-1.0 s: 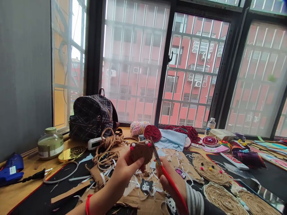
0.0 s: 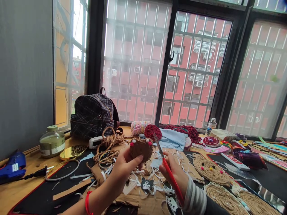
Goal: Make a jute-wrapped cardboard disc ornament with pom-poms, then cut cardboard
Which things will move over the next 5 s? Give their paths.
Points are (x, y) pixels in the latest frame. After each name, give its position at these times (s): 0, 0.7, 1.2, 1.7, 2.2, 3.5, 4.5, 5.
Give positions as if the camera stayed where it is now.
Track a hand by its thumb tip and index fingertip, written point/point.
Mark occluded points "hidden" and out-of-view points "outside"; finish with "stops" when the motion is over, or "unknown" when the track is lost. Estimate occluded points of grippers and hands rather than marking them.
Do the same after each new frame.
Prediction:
small jute disc with pom-poms: (141, 150) (150, 159) (152, 163) (152, 164) (155, 160) (154, 165) (151, 172) (150, 173)
scissors with red and yellow handles: (164, 161) (178, 167) stops
left hand: (145, 155)/(144, 150) (153, 165)/(152, 158) (157, 170)/(155, 164) (152, 161)/(155, 163) (149, 155)/(155, 159) (150, 158)/(156, 161) (155, 163)/(152, 163) (155, 165)/(152, 164)
right hand: (158, 165)/(161, 153) (163, 158)/(156, 158) (160, 161)/(159, 167) (160, 160)/(159, 165) (163, 158)/(161, 162) (163, 164)/(159, 156) (158, 168)/(153, 159) (156, 170)/(152, 165)

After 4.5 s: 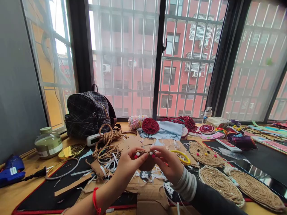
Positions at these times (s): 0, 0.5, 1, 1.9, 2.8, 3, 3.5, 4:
small jute disc with pom-poms: (147, 162) (146, 164) (147, 165) (148, 167) (149, 165) (149, 162) (146, 150) (147, 151)
right hand: (153, 158)/(149, 151) (152, 160)/(147, 156) (152, 158)/(148, 155) (153, 158)/(151, 160) (155, 156)/(153, 158) (153, 151)/(152, 154) (149, 154)/(151, 158) (155, 146)/(152, 156)

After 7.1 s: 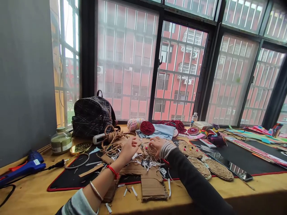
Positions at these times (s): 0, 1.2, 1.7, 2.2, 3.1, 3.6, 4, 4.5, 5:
small jute disc with pom-poms: (152, 149) (181, 152) (181, 150) (180, 148) (150, 140) stops
left hand: (137, 147)/(137, 140) (139, 144)/(141, 144) (137, 147)/(140, 146) (138, 148)/(140, 147) (148, 146)/(148, 146) (146, 143)/(148, 147) (147, 144)/(148, 147) (146, 143)/(148, 144) (145, 141)/(148, 143)
right hand: (156, 159)/(149, 145) (140, 152)/(137, 151) (165, 138)/(164, 136) (176, 150)/(176, 145) (154, 139)/(151, 142) stops

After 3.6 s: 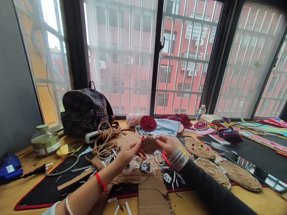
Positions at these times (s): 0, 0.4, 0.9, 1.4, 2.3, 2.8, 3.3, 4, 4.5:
small jute disc with pom-poms: (149, 145) (149, 147) (148, 146) (147, 145) (144, 146) (142, 142) (146, 143) (149, 143) (150, 144)
left hand: (145, 144)/(147, 148) (145, 146)/(148, 148) (144, 144)/(147, 145) (143, 141)/(147, 144) (139, 141)/(141, 144) (140, 139)/(141, 141) (143, 143)/(144, 144) (145, 144)/(145, 145) (147, 145)/(146, 145)
right hand: (153, 140)/(155, 143) (154, 141)/(154, 144) (154, 140)/(154, 143) (154, 140)/(154, 142) (150, 143)/(151, 146) (153, 139)/(148, 141) (153, 139)/(150, 142) (154, 139)/(154, 142) (157, 140)/(157, 143)

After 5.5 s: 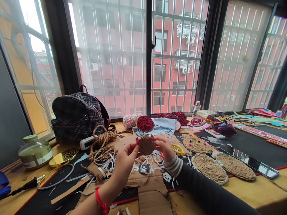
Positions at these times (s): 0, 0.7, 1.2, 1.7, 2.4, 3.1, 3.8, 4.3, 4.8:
small jute disc with pom-poms: (146, 145) (146, 145) (144, 144) (144, 145) (143, 145) (143, 146) (146, 149) (142, 146) (137, 142)
scissors with red and yellow handles: (170, 151) (170, 151) (170, 151) (170, 151) (170, 151) (170, 151) (170, 151) (170, 151) (164, 139)
left hand: (141, 146)/(142, 146) (141, 145)/(142, 146) (139, 144)/(140, 144) (140, 144)/(140, 144) (139, 144)/(139, 144) (139, 144)/(139, 144) (142, 146)/(142, 146) (138, 144)/(138, 144) (134, 140)/(133, 139)
right hand: (154, 141)/(151, 143) (154, 140)/(151, 141) (153, 138)/(153, 141) (153, 140)/(154, 142) (153, 142)/(153, 144) (155, 138)/(155, 143) (153, 138)/(153, 142) (151, 141)/(155, 149) unknown

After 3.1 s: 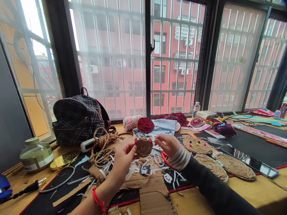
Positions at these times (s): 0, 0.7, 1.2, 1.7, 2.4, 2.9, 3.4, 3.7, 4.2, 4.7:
small jute disc with pom-poms: (143, 147) (146, 150) (143, 147) (138, 143) (130, 137) (136, 141) (137, 141) (139, 143) (138, 142) (137, 141)
scissors with red and yellow handles: (165, 154) (165, 154) (165, 154) (163, 143) (161, 131) (155, 139) (155, 139) (154, 140) (154, 139) (157, 134)
left hand: (140, 145)/(140, 145) (142, 147)/(142, 147) (139, 145)/(139, 145) (135, 142)/(134, 141) (125, 139)/(126, 138) (130, 141)/(132, 139) (133, 140)/(134, 140) (134, 141)/(135, 140) (135, 141)/(135, 141) (133, 140)/(133, 139)

